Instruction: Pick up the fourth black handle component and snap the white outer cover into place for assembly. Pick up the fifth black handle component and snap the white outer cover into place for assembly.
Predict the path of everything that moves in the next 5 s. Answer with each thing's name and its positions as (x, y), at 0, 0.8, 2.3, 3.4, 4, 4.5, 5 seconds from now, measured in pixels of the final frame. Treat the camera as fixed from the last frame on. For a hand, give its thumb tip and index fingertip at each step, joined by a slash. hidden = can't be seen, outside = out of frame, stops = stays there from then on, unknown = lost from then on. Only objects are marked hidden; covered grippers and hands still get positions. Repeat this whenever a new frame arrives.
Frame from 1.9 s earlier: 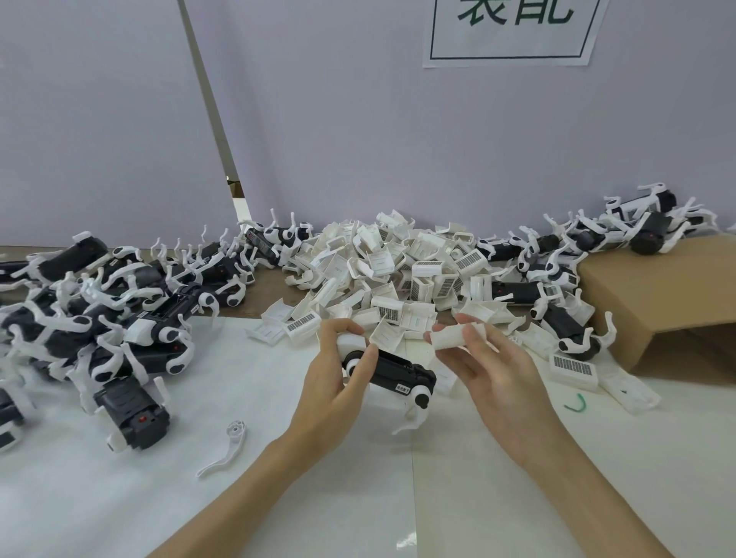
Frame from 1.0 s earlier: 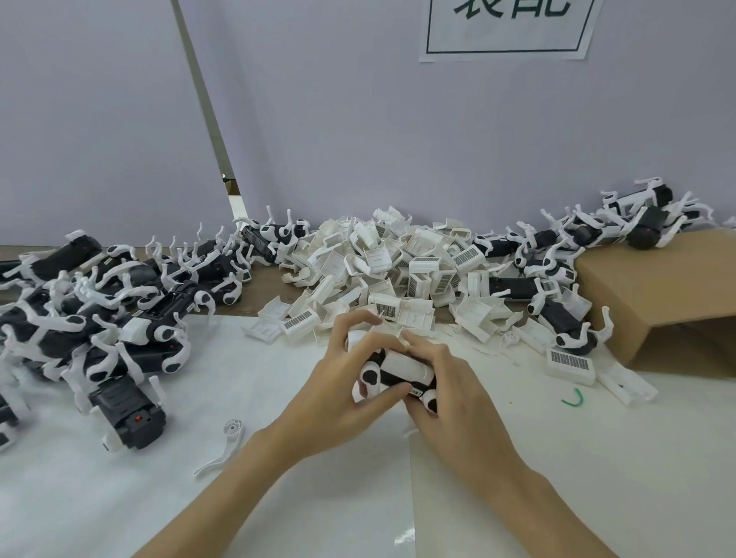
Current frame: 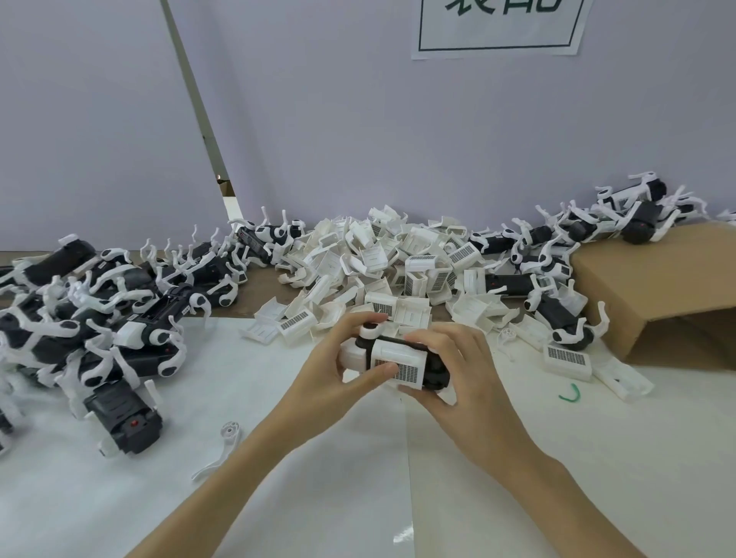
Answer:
black toy body with white legs: (400, 360) (401, 372) (412, 357) (402, 355) (470, 249) stops
white cover with grid print: (398, 364) (403, 375) (418, 347) (405, 347) hidden hidden hidden
black toy body with white legs: hidden hidden hidden hidden hidden (146, 321) (301, 300)
left hand: (394, 360)/(384, 315) (392, 352)/(391, 326) (364, 313)/(382, 333) (385, 333)/(379, 318) (346, 324)/(350, 323) (211, 328)/(202, 285) (275, 338)/(301, 282)
right hand: (401, 386)/(408, 337) (415, 363)/(413, 369) (413, 373)/(417, 337) (418, 357)/(408, 335) (515, 292)/(518, 280) (448, 344)/(432, 350) (448, 347)/(431, 352)

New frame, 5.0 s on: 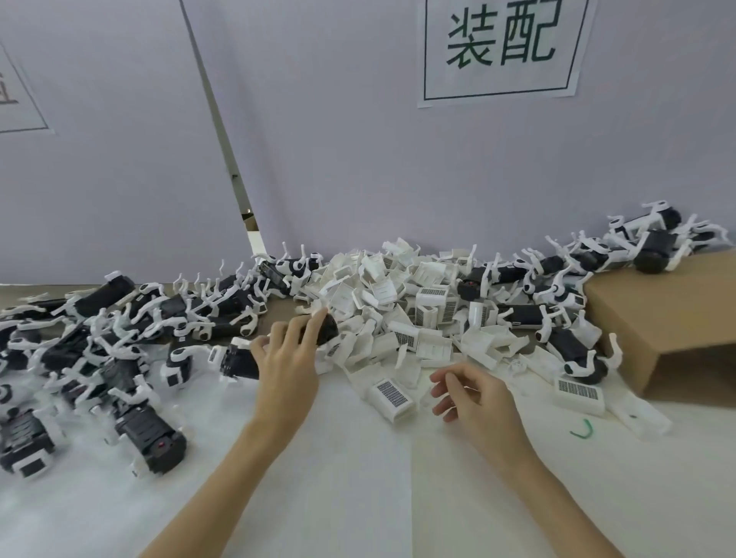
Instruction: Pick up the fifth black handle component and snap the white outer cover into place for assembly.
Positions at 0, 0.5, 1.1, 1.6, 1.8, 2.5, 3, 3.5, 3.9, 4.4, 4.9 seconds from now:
black toy body with white legs: (313, 331) (316, 338) (384, 383) (441, 332) (445, 332) (397, 372) (408, 378) (413, 375) (422, 378) (434, 380) (397, 360)
black toy body with white legs: (241, 362) (250, 361) (290, 410) (274, 404) (206, 396) (217, 383) stops
left hand: (287, 368)/(312, 315) (313, 365)/(308, 324) (346, 401)/(381, 347) (362, 388)/(345, 324) (270, 373)/(269, 324) (374, 355)/(374, 347) (393, 406)/(382, 341) (383, 390)/(379, 345) (402, 380)/(391, 337) (425, 419)/(398, 336) (392, 372)/(367, 350)
right hand: (452, 379)/(434, 384) (450, 380)/(433, 382) (382, 426)/(404, 347) (448, 364)/(448, 348) (452, 359)/(453, 348) (422, 379)/(414, 375) (426, 413)/(433, 351) (448, 353)/(420, 374) (451, 354)/(438, 357) (462, 343)/(435, 378) (417, 385)/(421, 362)

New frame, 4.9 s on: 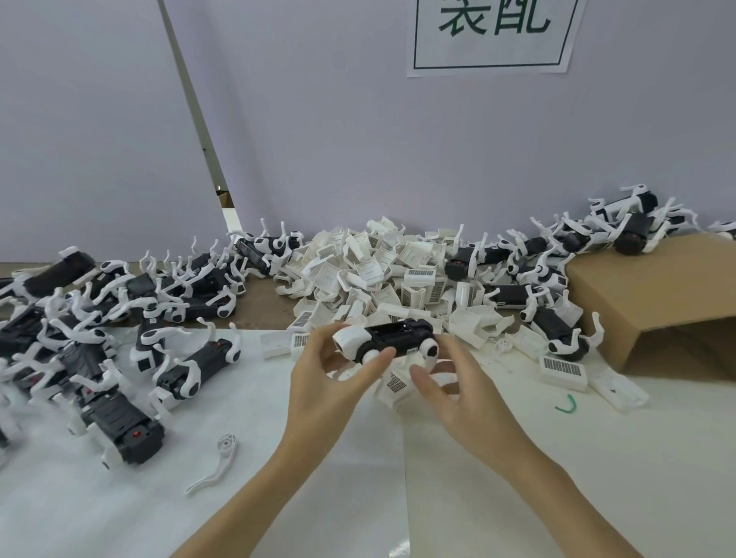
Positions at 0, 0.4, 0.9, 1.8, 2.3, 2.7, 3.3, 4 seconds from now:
black toy body with white legs: (391, 339) (429, 356) (412, 358) (381, 370) (379, 360) (325, 339) (371, 386) (387, 403)
white cover with grid print: (394, 387) (394, 387) (394, 387) (394, 387) (394, 387) (394, 387) (408, 349) (395, 361)
left hand: (388, 352)/(359, 330) (409, 368)/(412, 334) (371, 327)/(387, 345) (379, 397)/(357, 338) (363, 352)/(361, 340) (294, 323)/(296, 333) (366, 341)/(353, 349) (384, 360)/(381, 347)
right hand: (412, 365)/(415, 342) (414, 378)/(399, 380) (418, 376)/(413, 368) (412, 391)/(409, 334) (407, 371)/(399, 347) (422, 380)/(409, 376) (425, 356)/(413, 364) (399, 371)/(394, 352)

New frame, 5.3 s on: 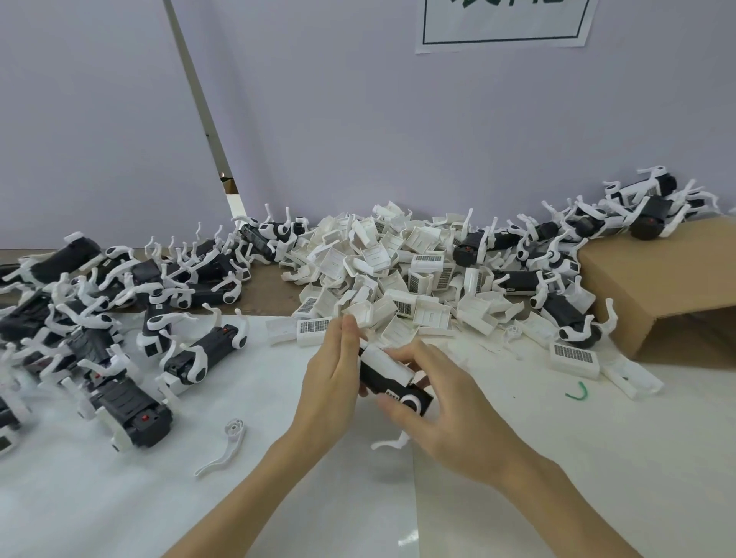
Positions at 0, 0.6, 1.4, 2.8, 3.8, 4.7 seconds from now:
black toy body with white legs: (391, 383) (411, 361) (418, 345) (397, 362) (410, 359) (422, 359)
white cover with grid print: (388, 366) (414, 348) (416, 336) (401, 362) (418, 352) (428, 352)
left hand: (346, 314)/(369, 346) (404, 367)/(403, 328) (405, 358)/(398, 319) (392, 343)/(383, 315) (427, 372)/(398, 314) (364, 313)/(395, 312)
right hand: (380, 394)/(383, 362) (402, 380)/(413, 341) (410, 373)/(412, 321) (399, 372)/(402, 341) (413, 383)/(408, 328) (406, 379)/(407, 330)

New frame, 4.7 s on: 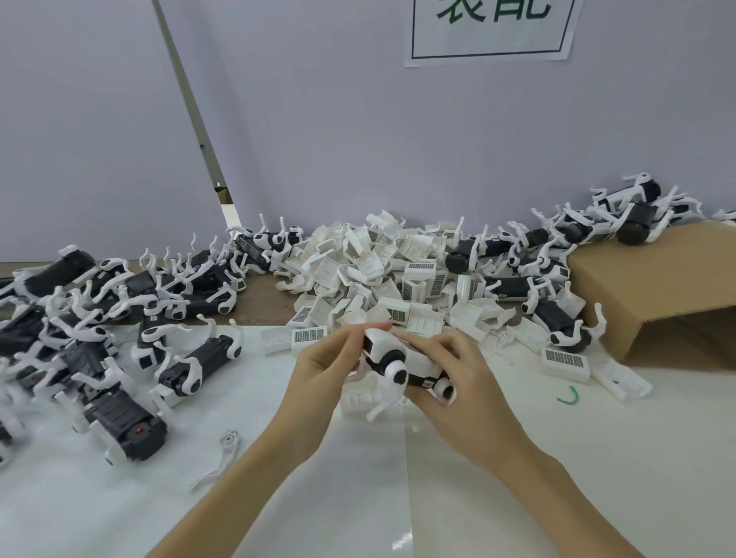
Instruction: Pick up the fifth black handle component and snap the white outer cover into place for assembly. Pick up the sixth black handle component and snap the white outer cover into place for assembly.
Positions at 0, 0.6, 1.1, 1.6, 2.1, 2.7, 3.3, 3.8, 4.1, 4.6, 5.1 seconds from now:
black toy body with white legs: (409, 367) (391, 366) (538, 208) outside stops
white cover with grid print: (419, 360) (397, 361) hidden hidden hidden hidden hidden hidden hidden hidden hidden
black toy body with white legs: (198, 364) (198, 364) (198, 364) (186, 369) (244, 337) (414, 354) (403, 357) (400, 346) (396, 343) (397, 343) (412, 369)
left hand: (355, 322)/(386, 320) (375, 347)/(381, 346) (319, 310)/(334, 315) (261, 338)/(236, 307) (282, 328)/(290, 315) (399, 358)/(387, 311) (389, 348)/(395, 353) (357, 384)/(382, 321) (365, 325)/(375, 318) (378, 334)/(372, 318) (428, 374)/(419, 338)
right hand: (399, 386)/(399, 338) (403, 382)/(393, 338) (546, 226)/(524, 229) (452, 322)/(429, 335) (433, 347)/(412, 356) (408, 357)/(421, 337) (417, 343)/(403, 353) (447, 339)/(415, 331) (431, 341)/(424, 311) (413, 367)/(409, 318) (414, 384)/(389, 338)

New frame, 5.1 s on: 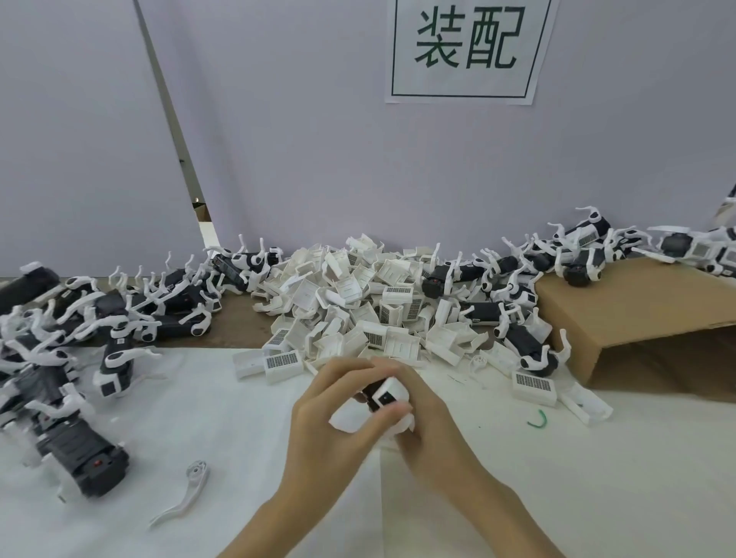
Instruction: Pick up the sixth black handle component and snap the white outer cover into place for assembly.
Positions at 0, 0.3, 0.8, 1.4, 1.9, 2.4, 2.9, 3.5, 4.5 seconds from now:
black toy body with white legs: (385, 397) (388, 377) (367, 379) (365, 370) (379, 391) (361, 378) (348, 383) (312, 368) (362, 407)
white cover with grid print: (391, 438) (391, 438) (391, 438) (391, 438) (391, 438) (391, 438) (391, 438) (398, 408) (366, 397)
left hand: (402, 401)/(394, 364) (386, 399)/(365, 338) (344, 395)/(353, 344) (339, 351)/(340, 339) (399, 400)/(381, 363) (341, 352)/(339, 358) (354, 391)/(329, 341) (310, 344)/(294, 352) (347, 368)/(342, 360)
right hand: (390, 409)/(366, 363) (382, 397)/(390, 360) (391, 407)/(394, 346) (396, 381)/(388, 350) (390, 409)/(371, 369) (384, 389)/(386, 375) (371, 410)/(380, 360) (373, 421)/(388, 391) (362, 413)/(369, 392)

